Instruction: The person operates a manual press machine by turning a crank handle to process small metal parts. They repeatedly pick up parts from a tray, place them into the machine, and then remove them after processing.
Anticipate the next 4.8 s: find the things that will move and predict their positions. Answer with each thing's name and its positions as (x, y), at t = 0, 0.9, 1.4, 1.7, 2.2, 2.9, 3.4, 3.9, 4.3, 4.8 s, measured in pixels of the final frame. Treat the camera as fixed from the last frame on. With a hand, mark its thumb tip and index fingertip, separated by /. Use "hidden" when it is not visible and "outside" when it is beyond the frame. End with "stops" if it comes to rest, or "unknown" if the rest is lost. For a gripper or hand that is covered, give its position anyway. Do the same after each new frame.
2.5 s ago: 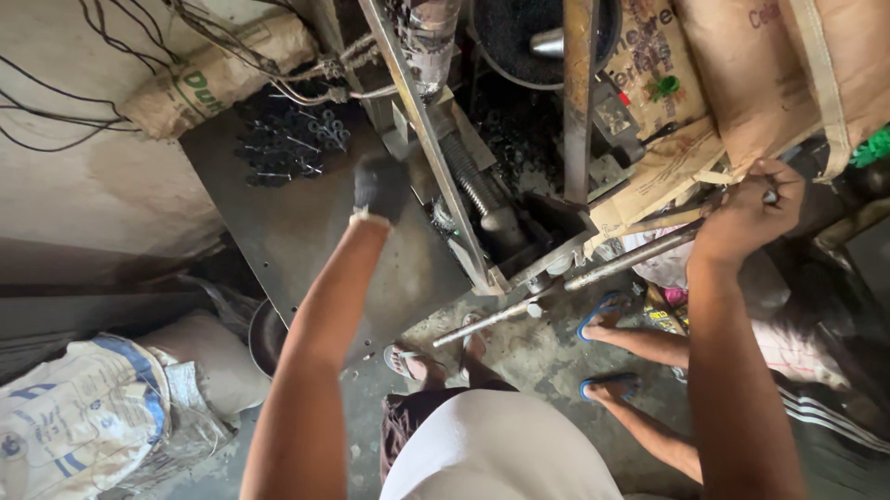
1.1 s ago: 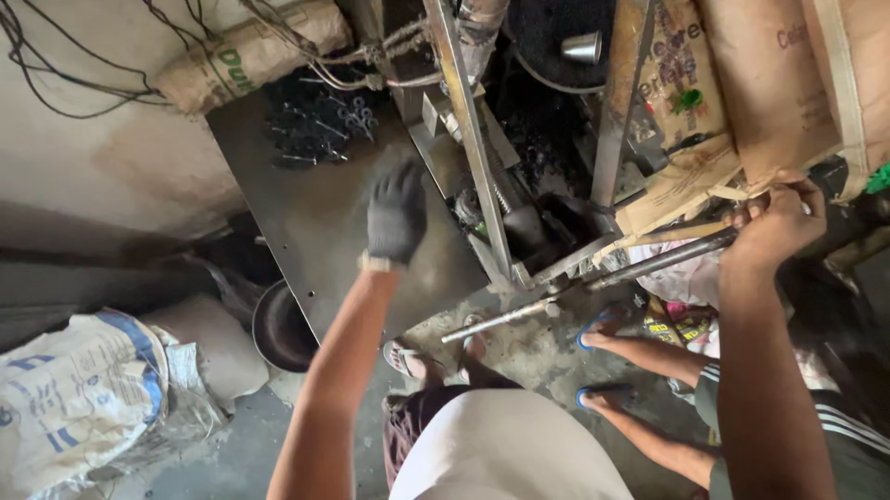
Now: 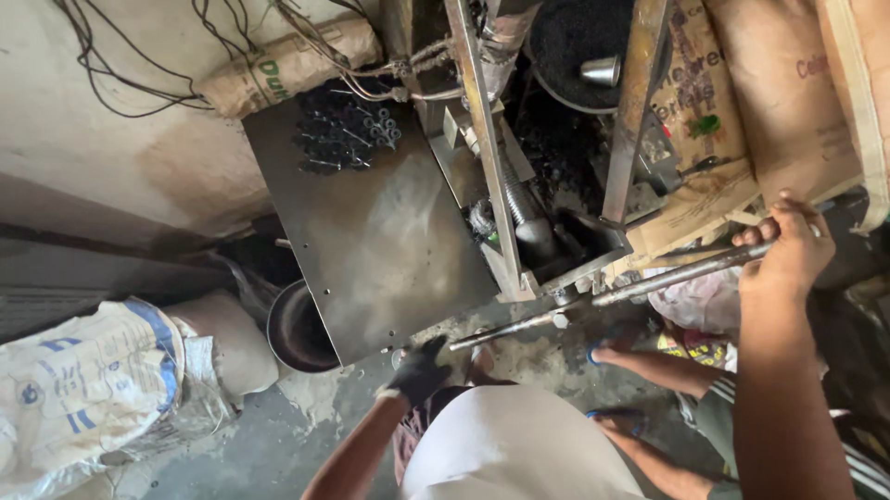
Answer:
long steel crank handle: (591, 303) (551, 319) (565, 309) (547, 320) (545, 328) (569, 330) stops
left hand: (448, 370)/(442, 338) (447, 379)/(429, 381) (486, 365)/(467, 362) (479, 357)/(473, 360) (481, 373)/(476, 372) (511, 376)/(494, 382) stops
right hand: (774, 206)/(783, 198) (700, 223)/(691, 221) (698, 216)/(681, 212) (724, 187)/(721, 186) (661, 137)/(656, 130) (649, 131)/(642, 124) (649, 129)/(642, 124) (651, 129)/(644, 122) (654, 127)/(647, 119) (662, 127)/(652, 121)

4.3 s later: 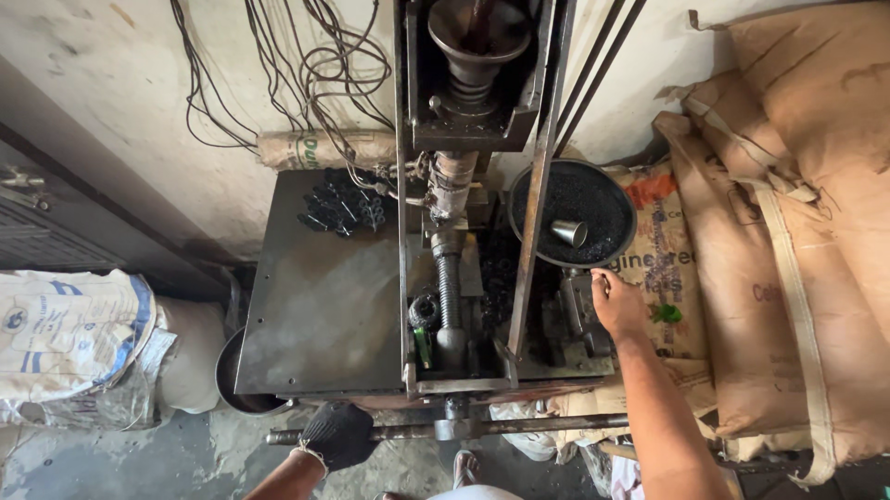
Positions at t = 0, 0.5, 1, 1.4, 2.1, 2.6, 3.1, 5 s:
long steel crank handle: (453, 429) (457, 424) (458, 421) (453, 428) (464, 403) (465, 402) (468, 422) (473, 404)
black-handled switch lever: (602, 285) (605, 290) (609, 289) (607, 278) (625, 346) (626, 349) hidden (628, 321)
left hand: (376, 435)/(360, 436) (374, 436)/(361, 436) (377, 436)/(361, 436) (371, 429)/(362, 431) (371, 414)/(364, 411) (333, 413)/(324, 404) (334, 417)/(324, 413) (336, 407)/(323, 404)
right hand: (596, 275)/(595, 268) (601, 278)/(598, 271) (610, 274)/(603, 266) (625, 270)/(624, 256) (624, 334)/(626, 322) (634, 344)/(637, 326) (507, 236)/(510, 223) (584, 52)/(584, 53)

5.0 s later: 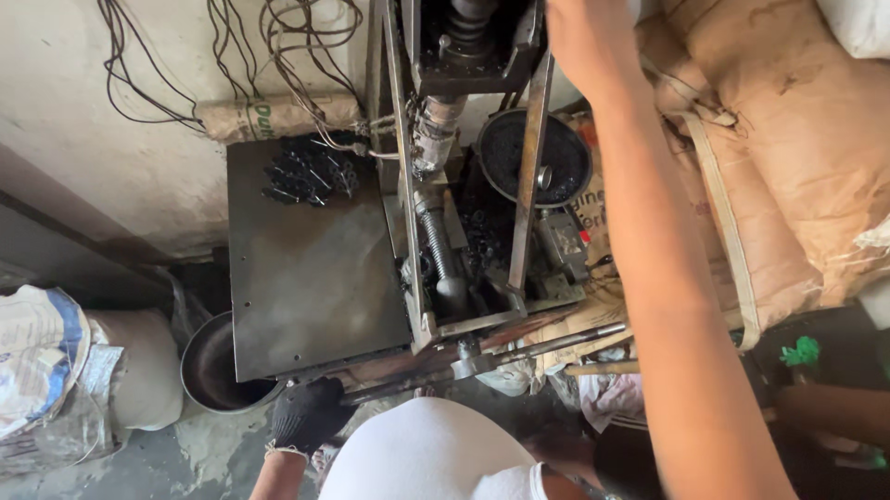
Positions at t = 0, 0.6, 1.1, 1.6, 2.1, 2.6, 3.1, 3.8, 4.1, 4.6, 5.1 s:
long steel crank handle: (473, 365) (485, 371) (487, 352) (509, 357) (490, 353) stops
two-piece metal mold: (428, 186) (428, 186) (428, 186) (428, 186) (428, 186) (428, 186) (426, 197) (309, 267) (303, 284) (315, 248) (343, 281)
left hand: (354, 401)/(337, 402) (353, 405)/(336, 412) (406, 387)/(407, 371) (315, 346)/(321, 338) (312, 349)/(318, 340) (381, 265)/(380, 255) (403, 179)/(383, 172) (312, 297)/(283, 261) (319, 309)/(275, 261) (310, 267)/(305, 227) (350, 304)/(349, 245)
right hand: (561, 8)/(560, 9) (663, 295)/(643, 306) (664, 309)/(622, 332) (384, 391)/(391, 385) (643, 304)/(626, 304) (552, 213)/(556, 212) (451, 191)/(448, 203) (442, 279)/(444, 270) (447, 276)/(452, 274) stops

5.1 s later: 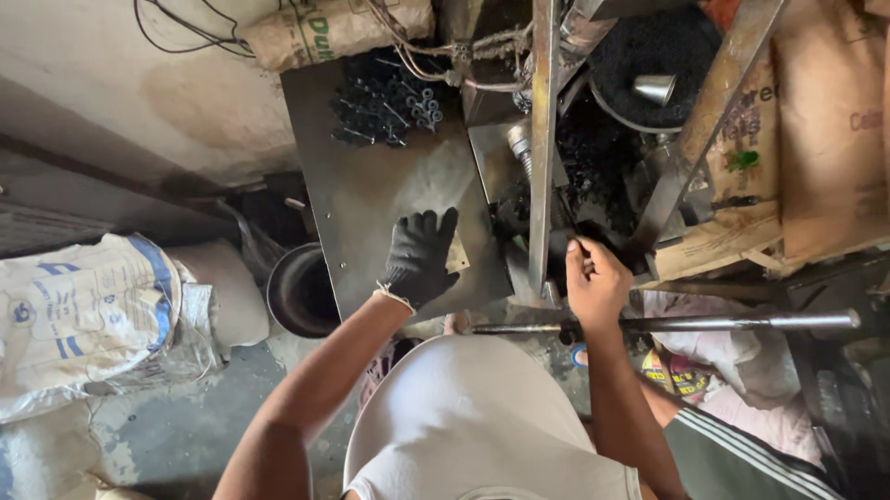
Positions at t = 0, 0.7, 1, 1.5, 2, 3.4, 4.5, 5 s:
two-piece metal mold: (445, 247) (414, 264) (402, 260) (410, 265) (408, 267) (469, 153) (498, 116) (517, 117)
black molded plastic ring cluster: hidden (433, 252) (429, 243) (422, 106) (422, 106) (422, 106) hidden hidden
left hand: (456, 273)/(451, 208) (402, 310)/(361, 252) (394, 312)/(333, 251) (399, 319)/(347, 260) (399, 311)/(353, 261) (479, 174)/(452, 152) (503, 125)/(488, 124) (485, 180)/(476, 157)
right hand: (574, 242)/(578, 237) (460, 250)/(467, 237) (445, 234)/(452, 231) (443, 137)/(445, 129) (467, 255)/(418, 226) (576, 243)/(586, 228) (586, 243)/(590, 245) (646, 274)/(649, 259)

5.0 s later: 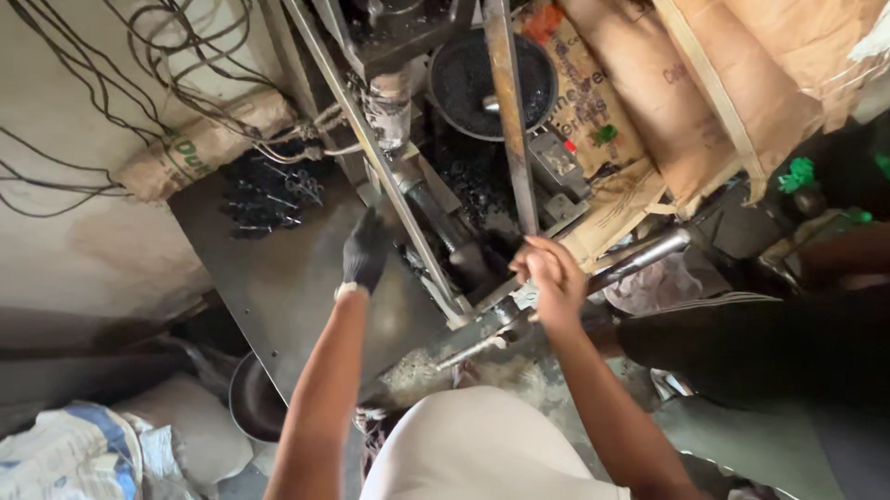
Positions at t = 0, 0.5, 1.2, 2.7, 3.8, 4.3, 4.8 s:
long steel crank handle: (535, 306) (514, 331) (525, 313) (511, 327) (497, 346) (505, 346) (508, 344)
black-handled switch lever: (606, 172) (606, 172) (606, 172) (606, 172) (549, 162) stops
left hand: (387, 230)/(375, 213) (339, 379)/(330, 360) (393, 390)/(395, 365) (434, 403)/(420, 398) (437, 419)/(431, 421) (454, 414)/(438, 426) (455, 411)/(442, 421)
right hand: (532, 259)/(531, 245) (583, 286)/(593, 263) (672, 237)/(669, 239) (620, 215)/(602, 216) (546, 160)/(542, 153) stops

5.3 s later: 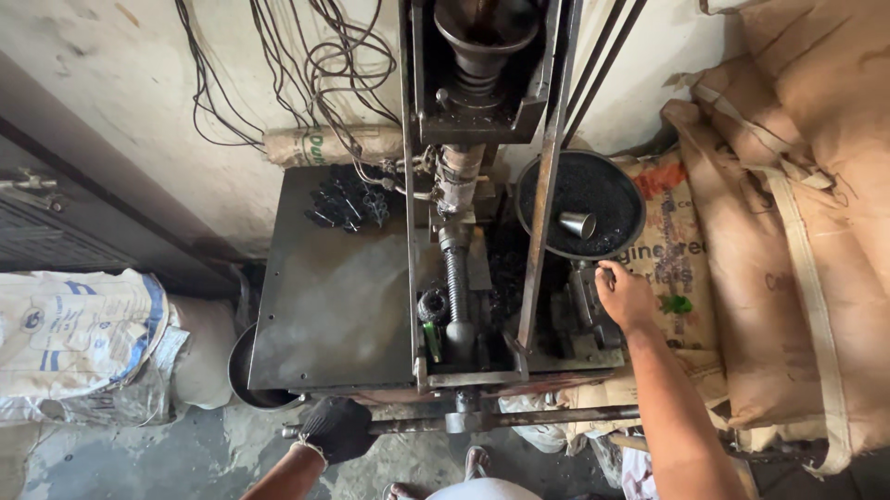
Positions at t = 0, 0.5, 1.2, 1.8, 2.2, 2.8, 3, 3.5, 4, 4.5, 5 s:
long steel crank handle: (467, 421) (467, 417) (464, 421) (465, 403) (466, 406) (469, 408) (472, 407) (474, 409) (475, 411) (476, 402) (487, 412)
black-handled switch lever: (608, 278) (610, 277) (618, 279) (622, 269) (640, 335) (644, 348) (649, 345) (658, 327) stops
left hand: (374, 433)/(357, 435) (379, 426)/(359, 427) (379, 427)/(363, 426) (377, 412)/(362, 412) (372, 415)/(362, 410) (355, 418)/(339, 408) (343, 412)/(331, 408) (346, 413)/(333, 413) (341, 416)/(330, 417) (349, 409)/(335, 408) (366, 415)/(357, 417)
right hand: (598, 272)/(601, 265) (602, 270)/(604, 263) (619, 267)/(614, 259) (627, 262)/(620, 260) (631, 326)/(634, 319) (646, 340)/(649, 334) (649, 342)/(652, 330) (539, 217)/(536, 215) (583, 172)/(577, 172) (708, 339)/(718, 332) (761, 373)/(726, 387)

